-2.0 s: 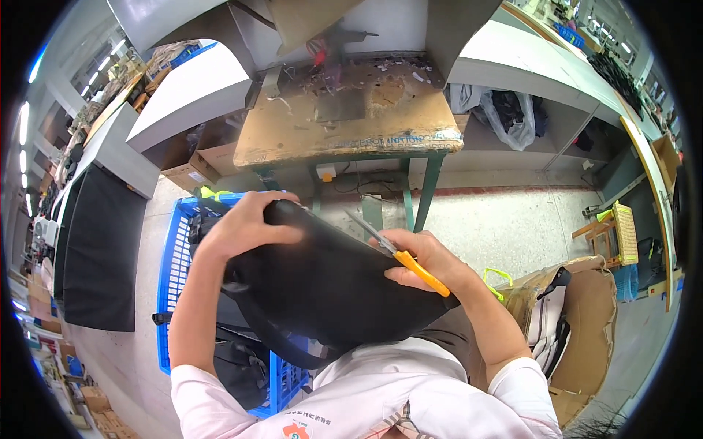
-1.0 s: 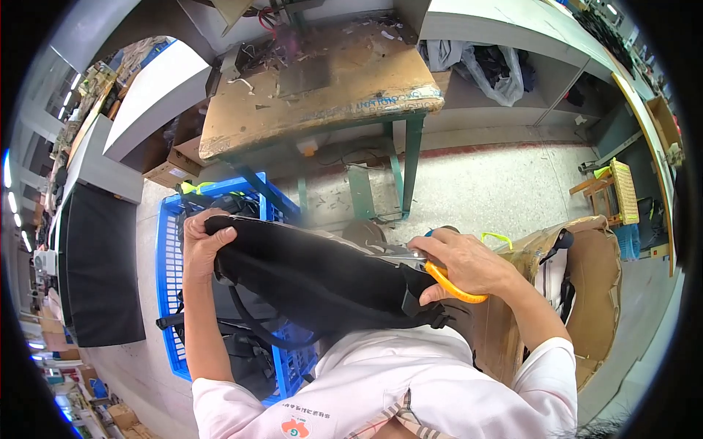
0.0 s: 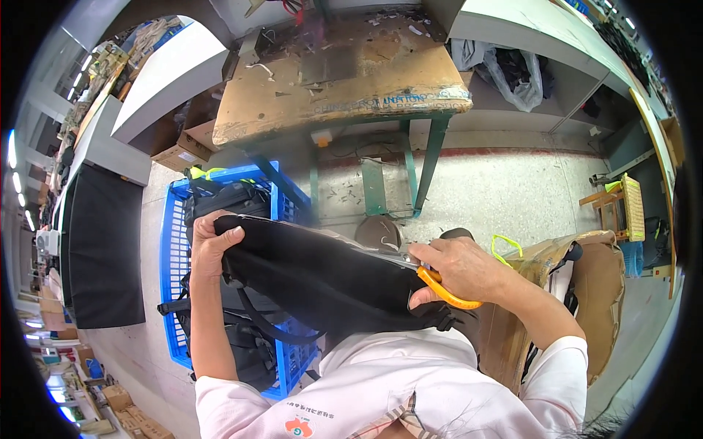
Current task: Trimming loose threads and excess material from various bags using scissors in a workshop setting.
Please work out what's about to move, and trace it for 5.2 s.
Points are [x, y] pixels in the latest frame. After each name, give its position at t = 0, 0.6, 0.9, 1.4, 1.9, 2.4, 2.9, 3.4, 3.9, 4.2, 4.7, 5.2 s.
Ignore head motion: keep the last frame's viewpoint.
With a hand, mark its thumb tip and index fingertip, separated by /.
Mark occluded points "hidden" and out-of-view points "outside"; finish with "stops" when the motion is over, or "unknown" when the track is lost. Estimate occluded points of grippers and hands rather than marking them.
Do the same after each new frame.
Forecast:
yellow and teal handled scissors: [420, 269] [404, 264] [401, 265] [397, 260] [386, 243] [397, 240] [387, 190] [479, 234] [516, 282] [497, 310] [531, 334] [534, 352]
black backpack: [327, 280] [323, 283] [319, 282] [314, 284] [313, 286] [304, 305] [191, 319] [199, 264] [250, 263] [230, 247] [229, 230] [222, 237]
left hand: [246, 231]/[240, 224] [247, 237]/[242, 228] [248, 238]/[243, 228] [252, 239]/[248, 228] [263, 239]/[260, 222] [279, 260]/[279, 232] [154, 327]/[151, 315] [158, 283]/[159, 273] [249, 302]/[251, 310] [227, 283]/[224, 286] [241, 271]/[239, 274] [249, 267]/[247, 270]
right hand: [412, 307]/[420, 258] [397, 309]/[403, 250] [392, 305]/[405, 256] [386, 297]/[399, 251] [372, 289]/[376, 226] [391, 260]/[376, 231] [373, 222]/[357, 186] [463, 248]/[463, 222] [498, 287]/[511, 268] [483, 315]/[500, 299] [519, 328]/[536, 319] [534, 354]/[546, 347]

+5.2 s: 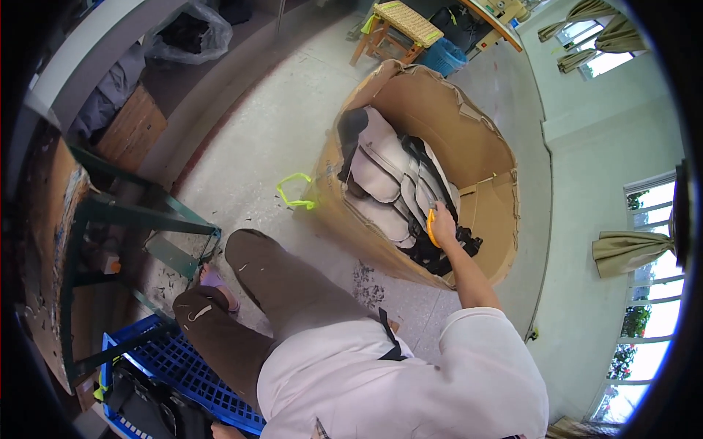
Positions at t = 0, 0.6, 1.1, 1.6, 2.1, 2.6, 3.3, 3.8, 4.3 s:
yellow and teal handled scissors: [431, 217] [440, 200] [440, 195] [174, 339] [100, 311] [114, 325] [200, 306] [190, 325] [182, 308]
beige backpack with black back: [404, 181] [400, 177] [410, 222] [235, 264] [168, 381] [149, 381] [181, 356] stops
left hand: [192, 407]/[195, 409] [179, 384]/[174, 384] [392, 308]/[348, 233] [255, 376]/[152, 315] [167, 433]/[119, 384] [109, 405]/[80, 375] [118, 393]/[109, 381] [119, 398]/[111, 386] [120, 398]/[113, 387]
right hand: [433, 218]/[437, 203] [439, 200]/[443, 189] [412, 209]/[424, 173] [164, 346]/[134, 296] [120, 343]/[58, 291] [135, 356]/[93, 324] [240, 351]/[175, 289] [220, 359]/[174, 314] [212, 353]/[160, 299]

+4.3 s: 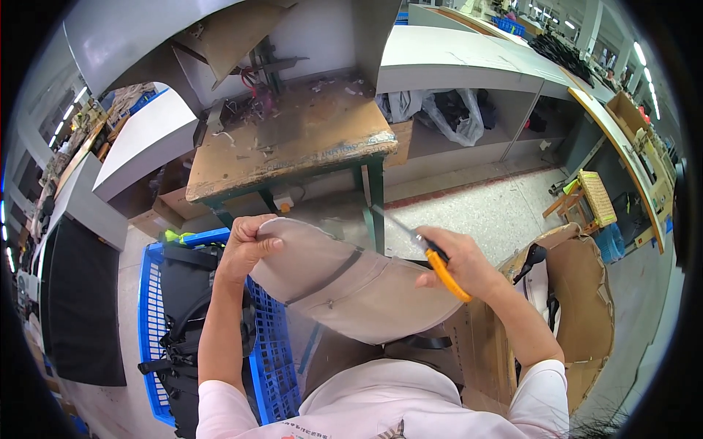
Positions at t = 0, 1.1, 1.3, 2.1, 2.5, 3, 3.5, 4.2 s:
yellow and teal handled scissors: [429, 250] [407, 334] [457, 295] [467, 304] [458, 300] [452, 294] [441, 287] [430, 286]
beige backpack with black back: [354, 283] [325, 294] [352, 292] [363, 297] [359, 296] [357, 296] [353, 295] [343, 294]
left hand: [285, 247]/[283, 239] [251, 257]/[254, 245] [257, 252]/[259, 243] [254, 245]/[256, 236] [252, 248]/[255, 239] [253, 250]/[257, 242] [257, 252]/[259, 242] [259, 254]/[262, 246]
right hand: [413, 287]/[418, 237] [407, 337]/[401, 311] [435, 325]/[444, 276] [457, 332]/[467, 289] [450, 321]/[460, 287] [448, 308]/[455, 281] [434, 310]/[441, 275] [424, 320]/[428, 277]

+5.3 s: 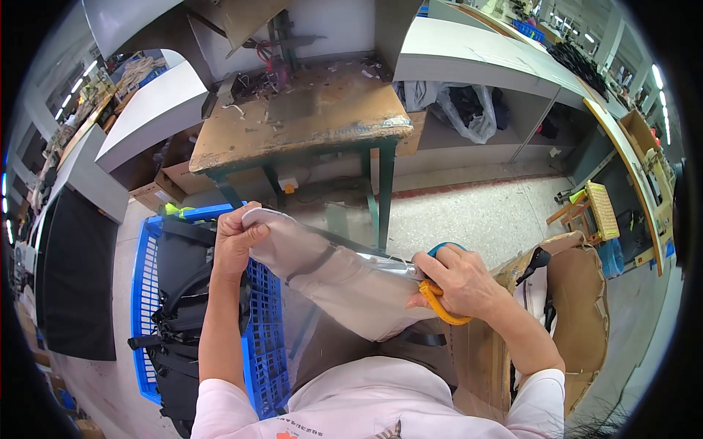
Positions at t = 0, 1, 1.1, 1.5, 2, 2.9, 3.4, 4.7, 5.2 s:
yellow and teal handled scissors: [417, 274] [404, 238] [402, 236] [376, 224] [380, 220] [415, 204] [349, 154] [363, 150] [365, 153]
beige backpack with black back: [341, 277] [332, 272] [332, 272] [334, 272] [335, 268] [293, 245] [260, 188] [270, 178] [269, 178]
left hand: [267, 231]/[269, 219] [289, 234]/[288, 223] [290, 236]/[290, 223] [299, 242]/[302, 226] [299, 242]/[300, 225] [224, 202]/[221, 193] [210, 118]/[212, 116] [236, 108]/[237, 104] [226, 113]/[231, 109]
right hand: [410, 302]/[423, 269] [396, 281]/[403, 220] [392, 279]/[398, 218] [380, 271]/[375, 206] [379, 257]/[383, 210] [397, 237]/[392, 198] [326, 180]/[336, 156] [341, 172]/[349, 156] [344, 179]/[351, 162]

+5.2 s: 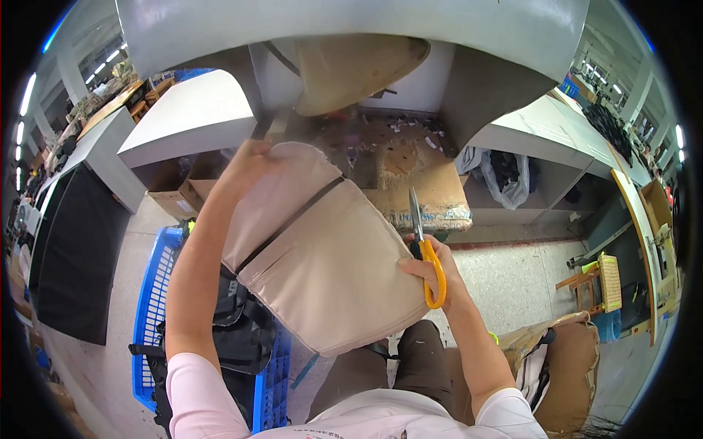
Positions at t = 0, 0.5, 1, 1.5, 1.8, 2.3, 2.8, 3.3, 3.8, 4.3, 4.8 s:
yellow and teal handled scissors: [423, 241] [438, 271] [478, 289] [505, 301] [493, 287] [475, 287] [474, 291] [474, 296] [475, 302] [477, 298] [451, 288]
beige backpack with black back: [324, 250] [334, 315] [381, 304] [366, 311] [384, 324] [390, 331] [392, 337] [393, 340] [390, 346] stops
left hand: [283, 165]/[286, 159] [379, 283]/[367, 269] [318, 308]/[315, 291] [302, 284]/[298, 275] [331, 298]/[336, 289] [351, 316]/[342, 308] [356, 325]/[353, 314] [358, 326]/[365, 310] [359, 329]/[368, 312] [361, 326]/[373, 311] [348, 323]/[356, 297]
right hand: [400, 266]/[405, 245] [403, 303]/[420, 258] [454, 310]/[462, 272] [480, 331]/[490, 279] [477, 333]/[490, 272] [470, 325]/[476, 272] [476, 320]/[481, 280] [473, 325]/[479, 287] [471, 329]/[479, 296] [474, 327]/[481, 293] [447, 311]/[436, 279]

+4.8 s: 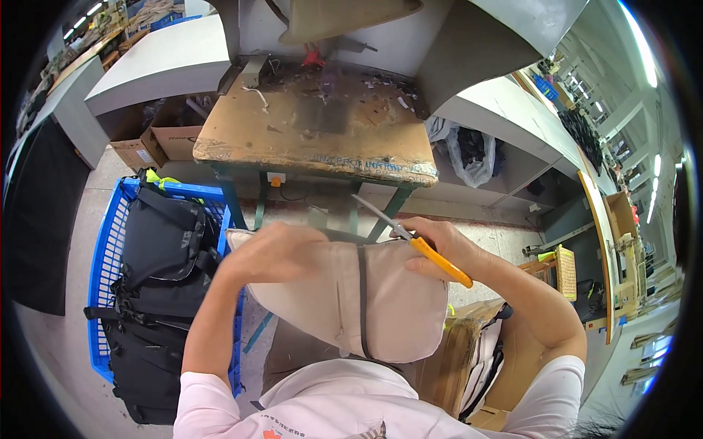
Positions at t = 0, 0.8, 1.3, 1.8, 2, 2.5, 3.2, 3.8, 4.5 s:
yellow and teal handled scissors: [415, 239] [411, 257] [392, 284] [376, 273] [371, 268] [370, 268] [356, 257] [380, 264] [365, 306]
beige backpack with black back: [349, 296] [291, 258] [295, 272] [289, 274] [287, 274] [287, 274] [286, 274] [229, 263] [303, 319]
left hand: [306, 271]/[315, 244] [201, 197]/[202, 177] [225, 218]/[229, 203] [216, 223]/[220, 207] [214, 226]/[218, 210] [214, 227]/[220, 213] [214, 230]/[221, 216] [148, 257]/[145, 238] [316, 386]/[321, 354]
right hand: [411, 263]/[400, 230] [395, 274]/[395, 245] [375, 313]/[388, 272] [378, 283]/[377, 264] [374, 279]/[374, 260] [363, 287]/[373, 262] [351, 278]/[360, 249] [357, 290]/[370, 246] [351, 328]/[353, 304]

